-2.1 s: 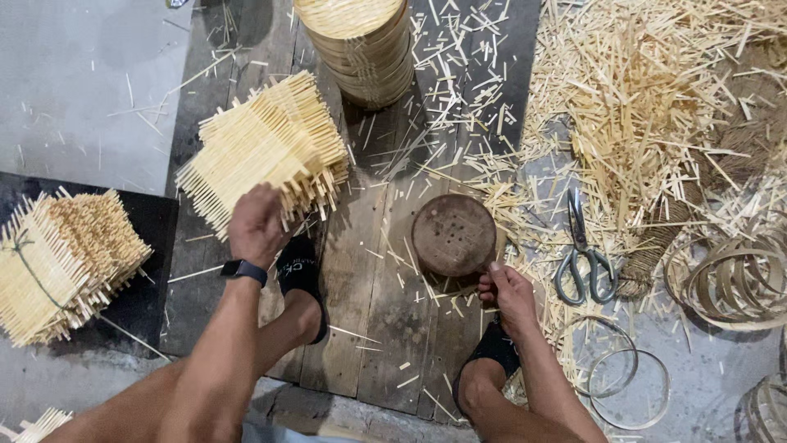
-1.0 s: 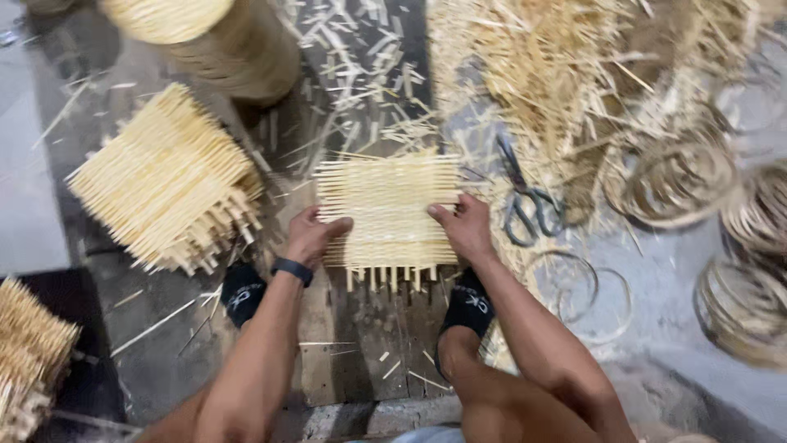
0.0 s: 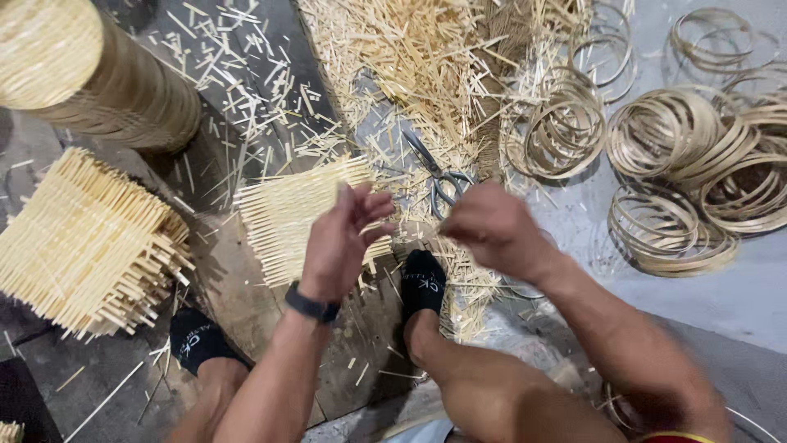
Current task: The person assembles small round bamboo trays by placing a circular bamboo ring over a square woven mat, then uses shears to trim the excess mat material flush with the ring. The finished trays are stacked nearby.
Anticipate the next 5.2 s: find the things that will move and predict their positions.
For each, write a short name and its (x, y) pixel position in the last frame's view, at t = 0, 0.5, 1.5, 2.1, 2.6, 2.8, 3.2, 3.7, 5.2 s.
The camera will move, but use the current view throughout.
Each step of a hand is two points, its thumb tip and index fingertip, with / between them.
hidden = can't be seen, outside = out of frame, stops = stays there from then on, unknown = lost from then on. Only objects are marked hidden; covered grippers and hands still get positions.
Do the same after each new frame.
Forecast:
woven bamboo mat: (307, 219) (307, 219) (307, 219) (307, 219) (307, 219) (307, 219) (307, 219) (307, 219) (323, 202)
thin bamboo ring: (424, 240) (343, 279) (307, 365) (283, 280) (295, 287) (293, 236) (313, 220) stops
left hand: (341, 192)/(368, 188) (290, 196)/(297, 223) (263, 205)/(315, 256) (249, 208)/(288, 212) (257, 199)/(253, 226) (249, 201)/(257, 215) (281, 222)/(276, 220) (280, 221)/(275, 219) (314, 184)/(316, 178)
right hand: (451, 236)/(451, 232) (390, 155)/(396, 203) (301, 261)/(312, 247) (355, 181)/(348, 173) (357, 193)/(348, 215) (364, 205)/(361, 199) (362, 195)/(365, 187) (359, 197)/(362, 189) (331, 271)/(314, 220)

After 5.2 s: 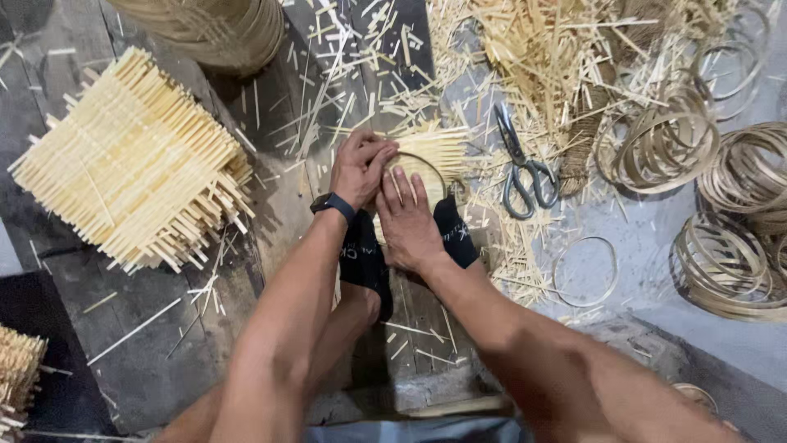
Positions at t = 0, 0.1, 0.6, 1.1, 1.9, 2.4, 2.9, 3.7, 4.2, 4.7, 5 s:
woven bamboo mat: (412, 178) (410, 178) (400, 193) (403, 198) (418, 194) (408, 192) (413, 194) (403, 193) (400, 200) stops
round wooden mold with block handle: hidden hidden hidden hidden (406, 190) (397, 191) (406, 192) (399, 193) (401, 201) (404, 205) (398, 207)
metal shears: (521, 169) (521, 169) (521, 169) (521, 169) (508, 161) (496, 208) (468, 203) (468, 177) (459, 185) (467, 186) (458, 187)
left hand: (391, 149)/(393, 142) (391, 149)/(395, 143) (388, 143)/(384, 149) (409, 173)/(397, 149) (423, 219)/(412, 151) (416, 227)/(421, 173) (423, 222)/(398, 168) (419, 224)/(383, 164) (407, 227)/(402, 173) (400, 234)/(417, 182) (404, 246)/(409, 177)
right hand: (386, 244)/(379, 187) (390, 234)/(395, 171) (401, 137)/(410, 170) (534, 133)/(542, 144) (509, 197)/(532, 168) (493, 230)/(511, 226) (490, 206)/(500, 198) (486, 188)/(498, 178) (486, 192)/(493, 180) (480, 194)/(496, 181) (477, 190)/(488, 180)

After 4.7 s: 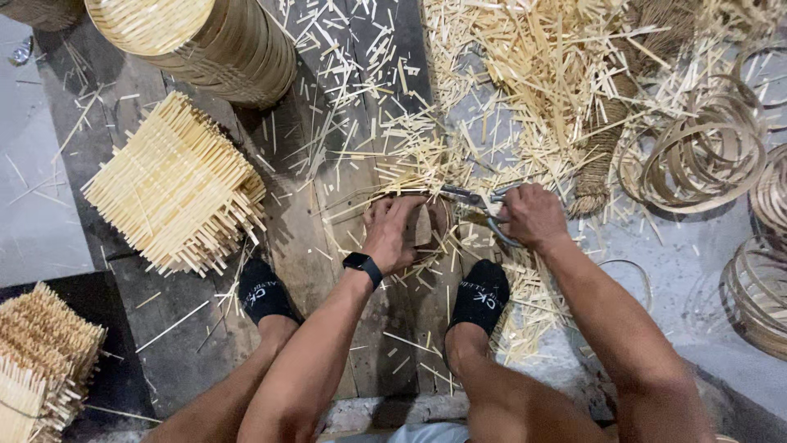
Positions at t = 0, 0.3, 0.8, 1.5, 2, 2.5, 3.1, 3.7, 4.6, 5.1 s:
metal shears: (484, 206) (475, 206) (482, 206) (478, 204) (484, 205) (516, 183) (552, 175) (531, 198) (533, 190) (533, 190)
left hand: (406, 252)/(422, 201) (411, 264)/(414, 196) (415, 256)/(411, 197) (418, 249)/(392, 197) (428, 259)/(418, 202) (423, 254)/(424, 204) (383, 193)/(355, 198) (502, 147)/(483, 119) (413, 179)/(410, 181) (381, 218)/(374, 216)
right hand: (496, 213)/(514, 200) (492, 210)/(506, 199) (488, 216)/(513, 200) (488, 211)/(507, 203) (501, 209)/(513, 202) (521, 198)/(533, 193) (539, 170)/(545, 171) (529, 208)/(550, 196) (449, 212)/(454, 208) (452, 231)/(454, 231)

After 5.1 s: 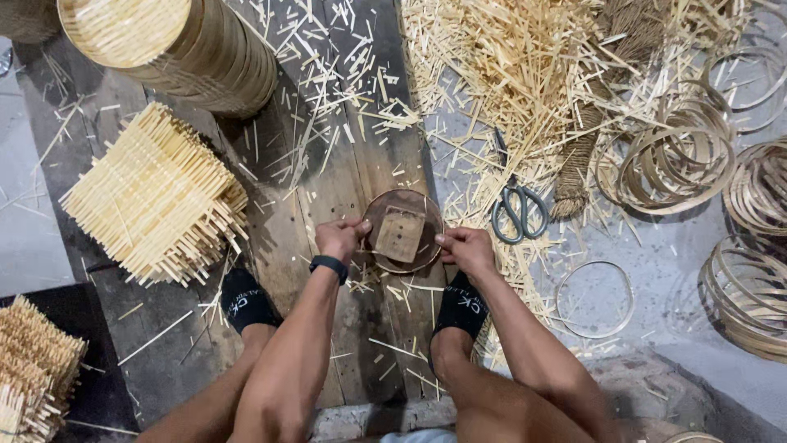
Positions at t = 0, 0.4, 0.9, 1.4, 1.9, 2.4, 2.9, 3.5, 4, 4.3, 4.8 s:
woven bamboo mat: (402, 230) (402, 227) (397, 221) (409, 220) (369, 217) (366, 185) outside (126, 1) stops
thin bamboo ring: (402, 230) (402, 227) (397, 221) (409, 222) (371, 217) (371, 184) outside outside hidden hidden hidden
round wooden mold with block handle: (401, 231) (401, 227) (403, 227) (424, 239) (448, 262) (448, 263) (449, 261) (385, 239) (329, 226) stops
woven bamboo mat: (148, 190) (148, 190) (148, 190) (148, 190) (148, 190) (148, 190) (148, 190) (148, 190) (148, 190) (139, 182) (279, 203)
left hand: (366, 224)/(360, 221) (384, 250)/(391, 245) (373, 249)/(365, 233) (388, 217)/(395, 209) (325, 227)/(330, 221) (339, 229)/(349, 214) (143, 45)/(165, 56) (372, 195)/(368, 199) (255, 209)/(220, 173) (207, 220)/(182, 197) (317, 247)/(321, 229)
right hand: (436, 235)/(438, 235) (434, 244)/(437, 248) (437, 236)/(441, 229) (432, 244)/(433, 236) (471, 264)/(448, 262) (479, 262)/(456, 259) (485, 259)/(464, 253) (451, 225)/(418, 216) (426, 221)/(422, 221) (436, 234)/(430, 239) (451, 213)/(440, 214)

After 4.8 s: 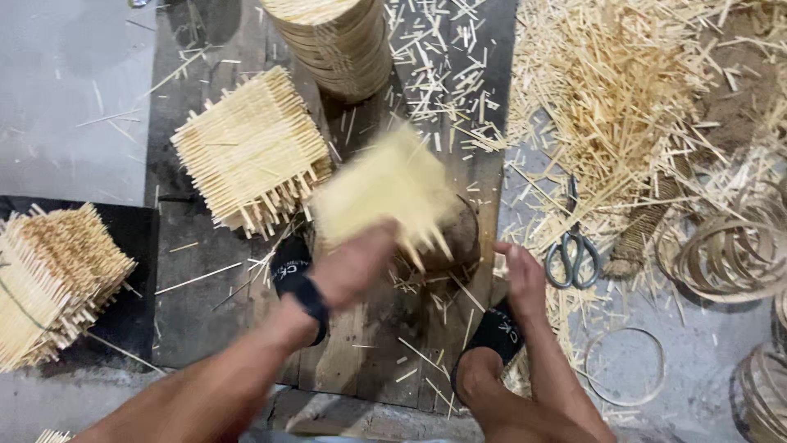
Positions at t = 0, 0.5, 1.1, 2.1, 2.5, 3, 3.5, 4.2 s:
woven bamboo mat: (384, 197) (438, 236) stops
thin bamboo ring: (625, 365) (625, 365) (625, 365) (548, 348) (463, 363) (455, 360) (431, 231) (442, 263)
left hand: (382, 246)/(386, 231) (391, 235)/(371, 220) (383, 232)/(366, 216) (455, 238)/(481, 240) (439, 241)/(451, 274) (427, 223)/(430, 285) (367, 190)/(387, 209) (404, 193)/(406, 207)
right hand: (510, 251)/(496, 249) (475, 251)/(479, 243) (585, 307)/(600, 308) (668, 358)/(649, 358) (444, 323)/(443, 290) (433, 298)/(437, 288) (529, 233)/(494, 237) (510, 232)/(493, 246)

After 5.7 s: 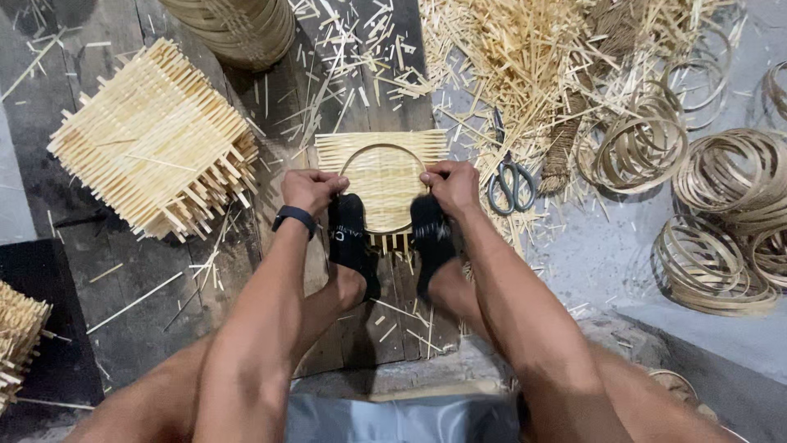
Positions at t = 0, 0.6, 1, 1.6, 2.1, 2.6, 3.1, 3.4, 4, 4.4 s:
round wooden mold with block handle: hidden hidden hidden (393, 166) (375, 201) (375, 201) (378, 197) (388, 184) (397, 197) (398, 199)
metal shears: (507, 171) (507, 171) (507, 171) (507, 171) (498, 171) (511, 192) (508, 232) (475, 211) (444, 196) (442, 191)
woven bamboo mat: (382, 182) (395, 171) (389, 191) (396, 155) (377, 206) (377, 206) (381, 202) (387, 189) (394, 200) (392, 201)
thin bamboo ring: (384, 188) (394, 192) (390, 200) (393, 157) (374, 202) (374, 202) (377, 201) (385, 187) (394, 197) (392, 198)
left hand: (345, 182)/(338, 181) (380, 151)/(384, 145) (379, 148)/(378, 152) (393, 172)/(382, 153) (349, 300)/(318, 289) (287, 318)/(251, 301) (404, 202)/(346, 164) (404, 211)/(370, 165) (409, 218)/(387, 173) (397, 219)/(398, 174)
right hand: (424, 175)/(429, 167) (372, 228)/(366, 180) (386, 155)/(399, 155) (516, 141)/(530, 146) (498, 200)/(520, 177) (506, 208)/(498, 203) (503, 243)/(517, 235) (480, 221)/(497, 204) (462, 207)/(477, 194) (461, 197)/(479, 187)

